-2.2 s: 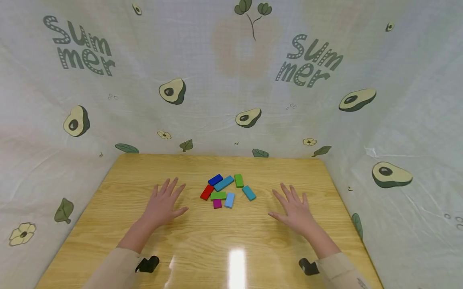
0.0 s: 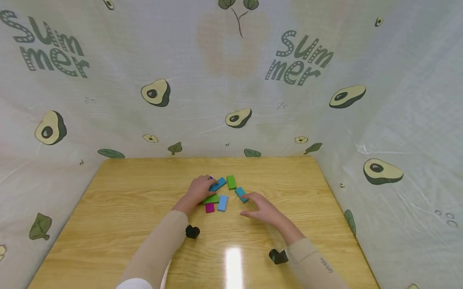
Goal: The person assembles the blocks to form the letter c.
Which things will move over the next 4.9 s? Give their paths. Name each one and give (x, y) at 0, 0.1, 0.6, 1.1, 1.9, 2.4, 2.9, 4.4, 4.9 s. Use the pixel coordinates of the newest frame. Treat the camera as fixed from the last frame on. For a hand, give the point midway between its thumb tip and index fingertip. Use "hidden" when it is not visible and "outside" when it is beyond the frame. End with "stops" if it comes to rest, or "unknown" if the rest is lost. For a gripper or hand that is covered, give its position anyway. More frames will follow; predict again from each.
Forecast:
long teal-blue block: (218, 185) (218, 185) (218, 184) (212, 184) (194, 203) (191, 215) (191, 218) (196, 222) (197, 222)
left hand: (217, 191) (217, 190) (217, 188) (212, 189) (194, 209) (192, 219) (194, 224) stops
right hand: (243, 207) (243, 207) (240, 208) (237, 209) (223, 216) (218, 220) (215, 225) (223, 209) (220, 206)

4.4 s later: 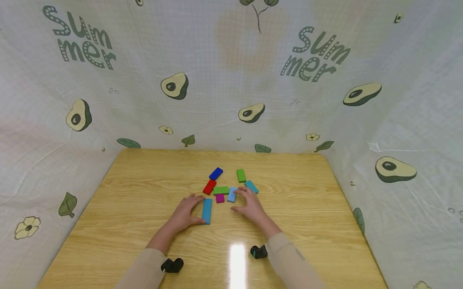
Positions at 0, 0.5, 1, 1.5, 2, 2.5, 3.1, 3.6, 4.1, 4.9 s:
long teal-blue block: (207, 211) (208, 212) (213, 216) (217, 217) (223, 215) (239, 211) (248, 207) stops
light blue block: (232, 194) (232, 194) (238, 197) (244, 203) (251, 207) (263, 209) (270, 214) (269, 217) (267, 220) (258, 226)
left hand: (205, 212) (206, 213) (212, 217) (216, 220) (223, 218) (238, 214) (248, 210) (249, 210) (249, 208) (249, 206)
right hand: (233, 202) (231, 198) (235, 199) (242, 206) (248, 210) (260, 212) (267, 217) (266, 221) (263, 224) (260, 229)

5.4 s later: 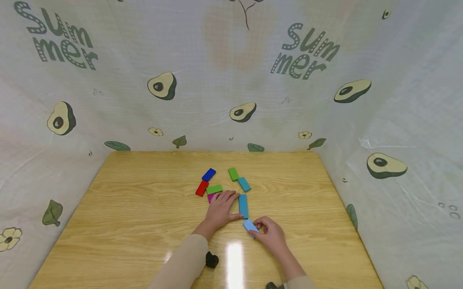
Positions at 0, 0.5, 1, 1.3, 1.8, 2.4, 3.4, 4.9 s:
right hand: (252, 232) (252, 232) (250, 233) (251, 233) (251, 230) (255, 199) (242, 186) (242, 190)

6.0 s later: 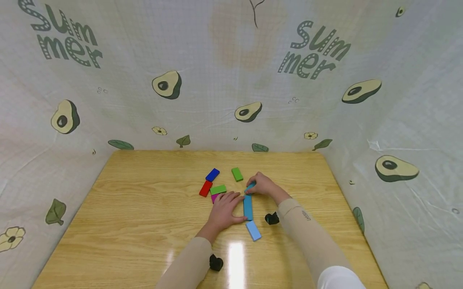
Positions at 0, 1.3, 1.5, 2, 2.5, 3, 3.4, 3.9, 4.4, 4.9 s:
short green block: (237, 174) (237, 175) (237, 175) (239, 175) (243, 176) (252, 177) (262, 177) (268, 181) stops
right hand: (248, 192) (237, 178) (235, 179) (235, 181) (242, 181) (253, 181) (263, 182) (270, 184) stops

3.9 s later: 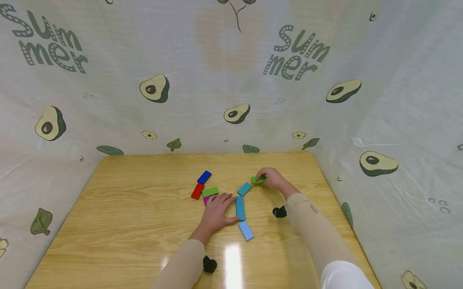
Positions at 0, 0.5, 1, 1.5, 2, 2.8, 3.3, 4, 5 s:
left hand: (239, 211) (239, 211) (239, 211) (239, 210) (239, 210) (232, 204) (213, 202) (194, 205) (193, 204)
right hand: (261, 184) (261, 186) (258, 186) (257, 186) (257, 186) (247, 180) (227, 185) (211, 194) (214, 192)

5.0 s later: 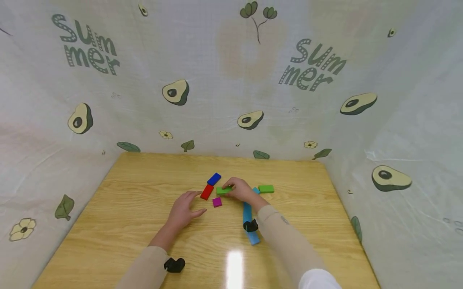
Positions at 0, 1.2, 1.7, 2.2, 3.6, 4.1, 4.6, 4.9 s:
longer green block: (224, 190) (255, 198) (266, 211) (271, 225) (276, 240) stops
left hand: (204, 204) (234, 206) (249, 213) (254, 221) (255, 226) (256, 225) (256, 221) (255, 218)
right hand: (224, 194) (257, 203) (267, 216) (271, 231) (276, 246) stops

